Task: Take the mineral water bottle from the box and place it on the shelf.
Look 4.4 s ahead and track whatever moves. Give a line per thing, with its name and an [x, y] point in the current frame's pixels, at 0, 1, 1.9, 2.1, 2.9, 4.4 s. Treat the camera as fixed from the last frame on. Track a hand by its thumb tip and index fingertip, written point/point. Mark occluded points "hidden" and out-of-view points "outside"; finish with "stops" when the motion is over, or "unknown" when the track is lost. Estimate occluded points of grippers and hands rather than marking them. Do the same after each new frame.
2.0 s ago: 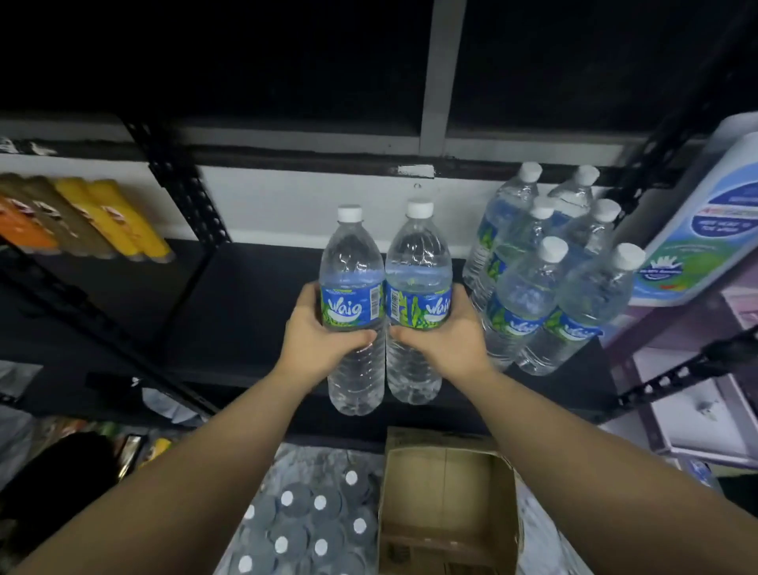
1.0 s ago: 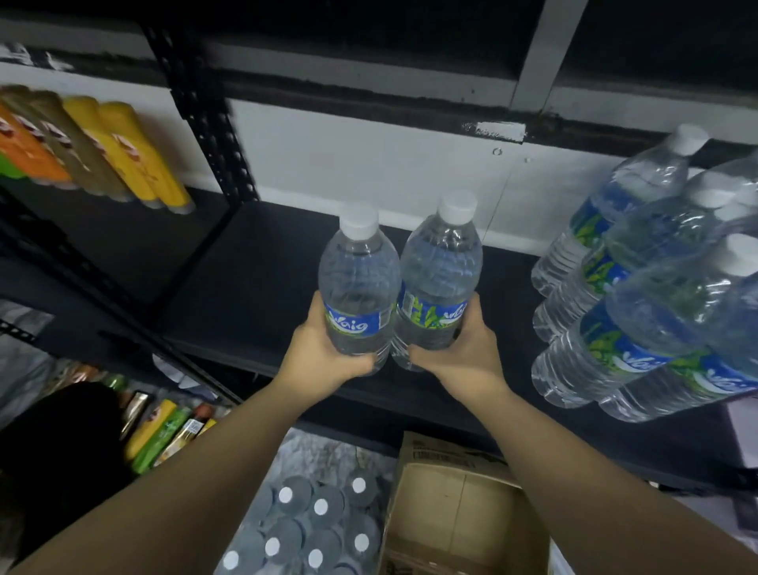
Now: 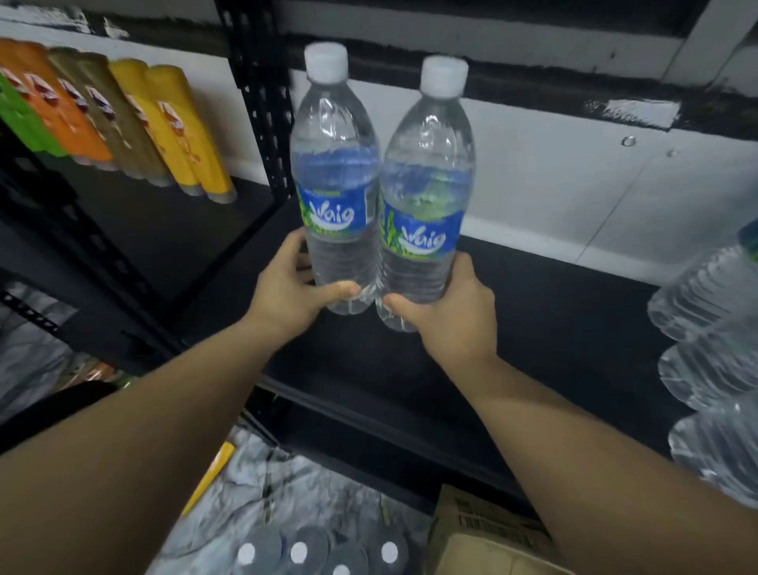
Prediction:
clear water bottle with blue label: [338, 196] [328, 134] stops
clear water bottle with blue label: [423, 207] [399, 148] stops
clear water bottle with blue label: [346, 562] [346, 562] [346, 562] [346, 562] [346, 562] outside
clear water bottle with blue label: [390, 552] [390, 552] [390, 552] [390, 552] [390, 552] outside
left hand: [361, 289]/[327, 238] [348, 231]/[325, 199] [327, 314]/[307, 276] [324, 373]/[305, 326] outside/[318, 574] outside
right hand: [388, 298]/[432, 266] [367, 247]/[405, 211] [371, 324]/[416, 281] [374, 384]/[410, 330] outside outside

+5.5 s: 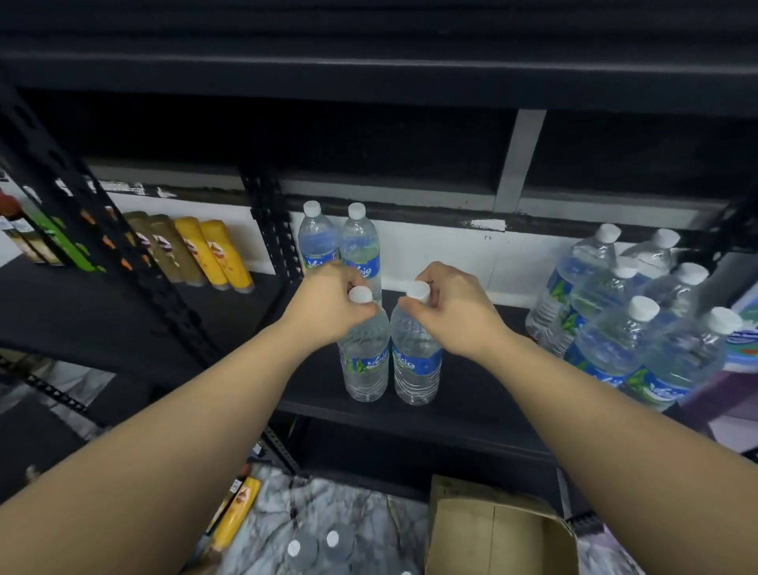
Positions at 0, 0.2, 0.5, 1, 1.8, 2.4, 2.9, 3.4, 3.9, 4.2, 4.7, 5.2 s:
clear water bottle with blue label: [365, 350] [365, 341] [365, 332] [360, 334] [303, 292] [303, 287] [319, 260] stops
clear water bottle with blue label: [417, 349] [413, 350] [414, 345] [421, 345] [357, 310] [363, 301] [363, 270] stops
clear water bottle with blue label: [338, 543] [338, 543] [338, 543] [338, 543] [338, 543] [338, 543] [338, 543] [338, 543] [341, 542] [339, 544] [328, 534] [293, 505]
clear water bottle with blue label: outside outside outside outside outside outside outside outside outside outside [390, 548] [367, 499]
left hand: [369, 309]/[361, 306] [367, 303]/[364, 292] [382, 322]/[366, 275] [373, 354]/[346, 303] [309, 319]/[292, 292] [306, 319]/[283, 286] [306, 444]/[290, 413] [337, 548]/[330, 520] [340, 554]/[338, 528] [333, 549]/[334, 531] [319, 534]/[319, 527] [285, 470]/[282, 462]
right hand: [405, 298]/[418, 293] [405, 299]/[413, 290] [398, 327]/[412, 282] [397, 365]/[418, 322] [337, 327]/[354, 290] [339, 326]/[357, 294] [356, 440]/[371, 415] [383, 557]/[391, 529] outside/[405, 573] outside/[406, 573] [390, 551]/[397, 547] [368, 472]/[378, 469]

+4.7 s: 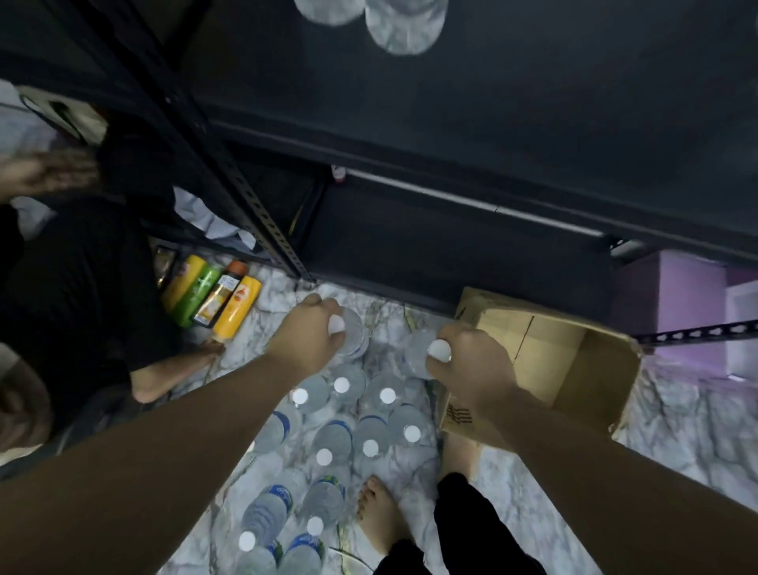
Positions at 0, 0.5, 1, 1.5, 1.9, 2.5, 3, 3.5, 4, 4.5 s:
clear water bottle with blue label: [347, 333] [232, 271] hidden hidden hidden hidden hidden hidden hidden hidden
clear water bottle with blue label: [426, 353] [451, 269] outside [494, 17] [486, 36] [443, 52] [391, 43] [394, 49] [392, 31] [392, 31]
left hand: [336, 332]/[336, 324] [267, 167]/[256, 141] unknown
right hand: [434, 357]/[443, 353] [522, 181]/[553, 177] unknown

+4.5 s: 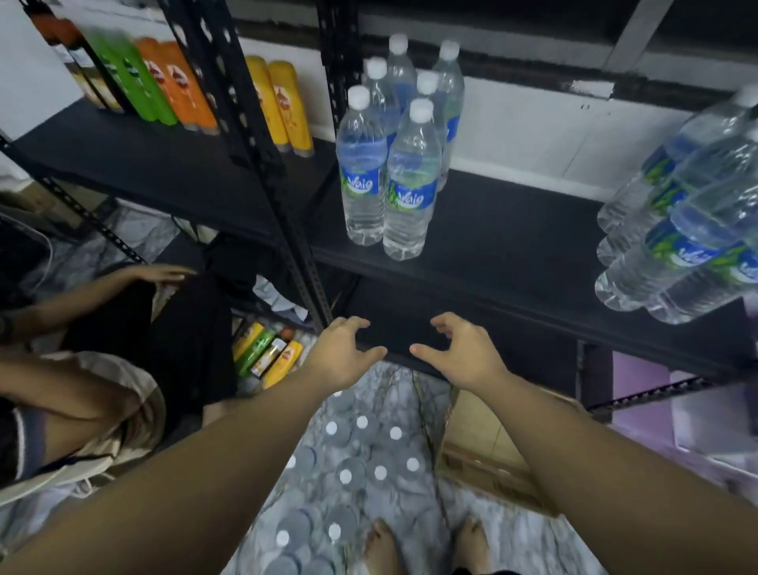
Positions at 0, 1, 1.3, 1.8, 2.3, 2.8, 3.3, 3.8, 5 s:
clear water bottle with blue label: [396, 435] [396, 435] [400, 434] [401, 423] [402, 390] [407, 331] [451, 236] outside hidden
clear water bottle with blue label: [411, 465] [411, 465] [409, 456] [426, 435] [444, 396] [473, 339] [548, 253] outside hidden
left hand: [385, 347]/[366, 320] [400, 448]/[402, 428] [391, 441]/[392, 433] [394, 430]/[391, 424] [403, 383]/[400, 376] [424, 283]/[412, 273] [483, 136]/[453, 131] unknown
right hand: [410, 347]/[431, 322] [403, 473]/[411, 457] [409, 468]/[412, 463] [434, 447]/[439, 443] [451, 394]/[452, 388] [481, 297]/[485, 286] [559, 148]/[569, 140] unknown

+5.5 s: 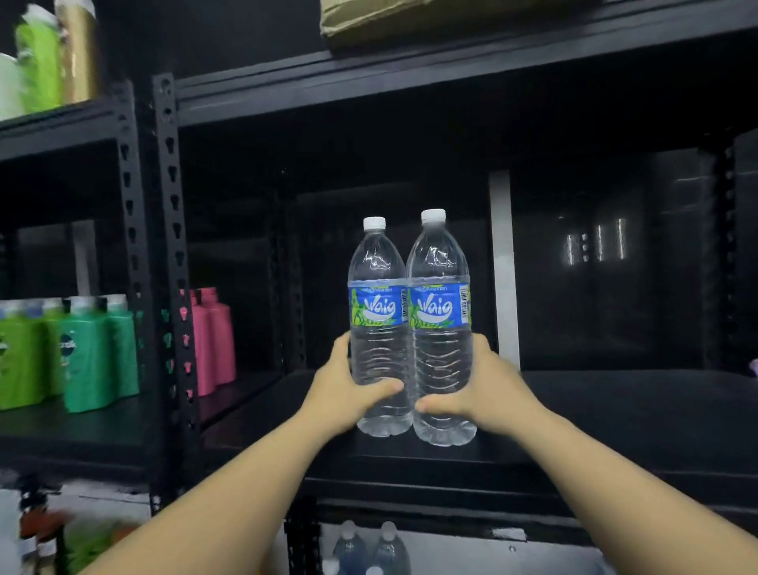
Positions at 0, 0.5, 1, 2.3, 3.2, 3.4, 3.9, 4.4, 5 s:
clear water bottle with blue label: [379, 328] [363, 328] [341, 319] [341, 314] [331, 241] stops
clear water bottle with blue label: [441, 328] [422, 326] [387, 317] [384, 313] [382, 362] stops
left hand: [401, 386]/[365, 333] [378, 378]/[347, 341] [352, 363]/[329, 333] [348, 362]/[321, 342] outside outside outside outside outside
right hand: [413, 410]/[445, 348] [401, 405]/[441, 357] [371, 381]/[406, 340] [361, 359]/[399, 341] outside outside outside outside outside

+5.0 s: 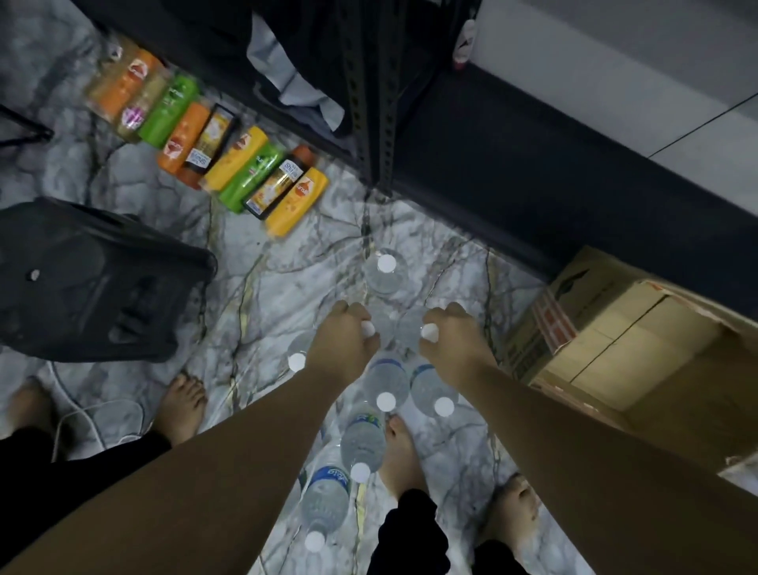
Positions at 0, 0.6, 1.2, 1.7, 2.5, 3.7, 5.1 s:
clear water bottle with blue label: [418, 330] [618, 337] hidden hidden hidden hidden hidden
left hand: [368, 338]/[360, 332] [377, 283]/[316, 257] unknown
right hand: [432, 339]/[431, 328] [703, 349]/[727, 311] unknown

